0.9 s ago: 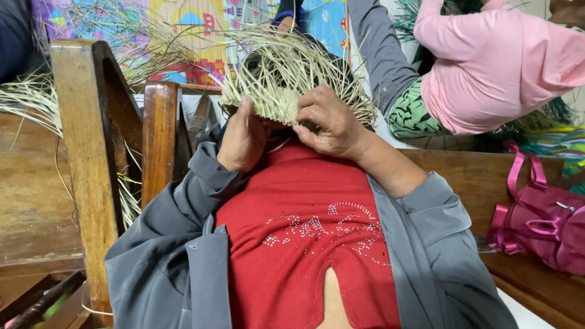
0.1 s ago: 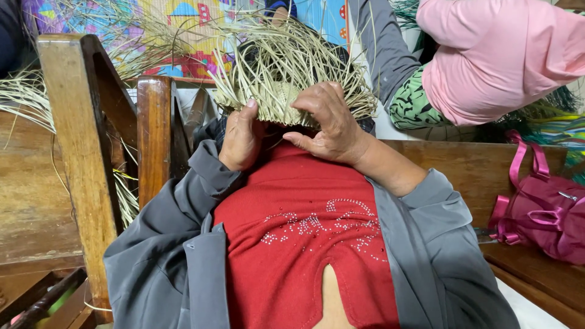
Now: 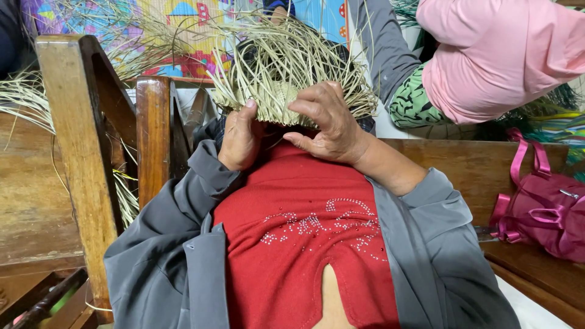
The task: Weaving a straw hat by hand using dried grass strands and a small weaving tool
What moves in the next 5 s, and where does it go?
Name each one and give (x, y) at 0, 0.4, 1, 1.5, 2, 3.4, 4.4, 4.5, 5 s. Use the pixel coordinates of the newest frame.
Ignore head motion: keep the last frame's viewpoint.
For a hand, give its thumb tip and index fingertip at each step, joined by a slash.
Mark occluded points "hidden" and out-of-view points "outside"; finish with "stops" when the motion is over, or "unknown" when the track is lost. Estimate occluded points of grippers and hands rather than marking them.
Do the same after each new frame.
partly woven straw hat: (289, 80) (290, 83) (292, 83) (293, 81) (293, 80) (295, 82) (290, 82) (289, 81) (281, 70)
left hand: (253, 109)/(271, 121) (250, 111)/(264, 117) (253, 97)/(272, 98) (252, 95)/(270, 90) (253, 97)/(269, 91) (258, 104)/(274, 98) (262, 105)/(279, 106) (263, 105)/(283, 106) (249, 98)/(271, 105)
right hand: (283, 137)/(289, 107) (287, 141)/(289, 113) (290, 136)/(292, 123) (291, 140)/(288, 135) (293, 130)/(297, 115) (291, 133)/(293, 122) (290, 122)/(299, 113) (290, 122)/(298, 113) (323, 74)/(307, 59)

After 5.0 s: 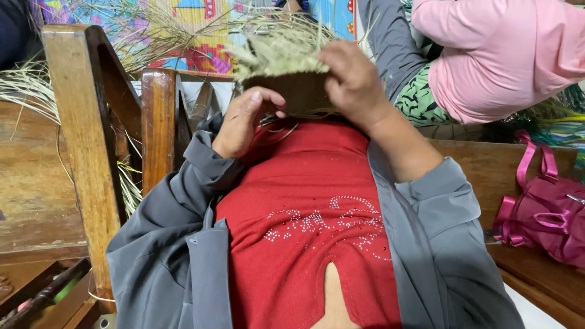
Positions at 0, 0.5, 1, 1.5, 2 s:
partly woven straw hat: (291, 66) (321, 44) (359, 32) (373, 25) (348, 11)
left hand: (257, 94)/(278, 102) (274, 95)/(253, 52) (282, 83)/(289, 72) (314, 53)/(312, 23) (342, 19)/(345, 6)
right hand: (333, 72)/(318, 55) outside outside outside outside

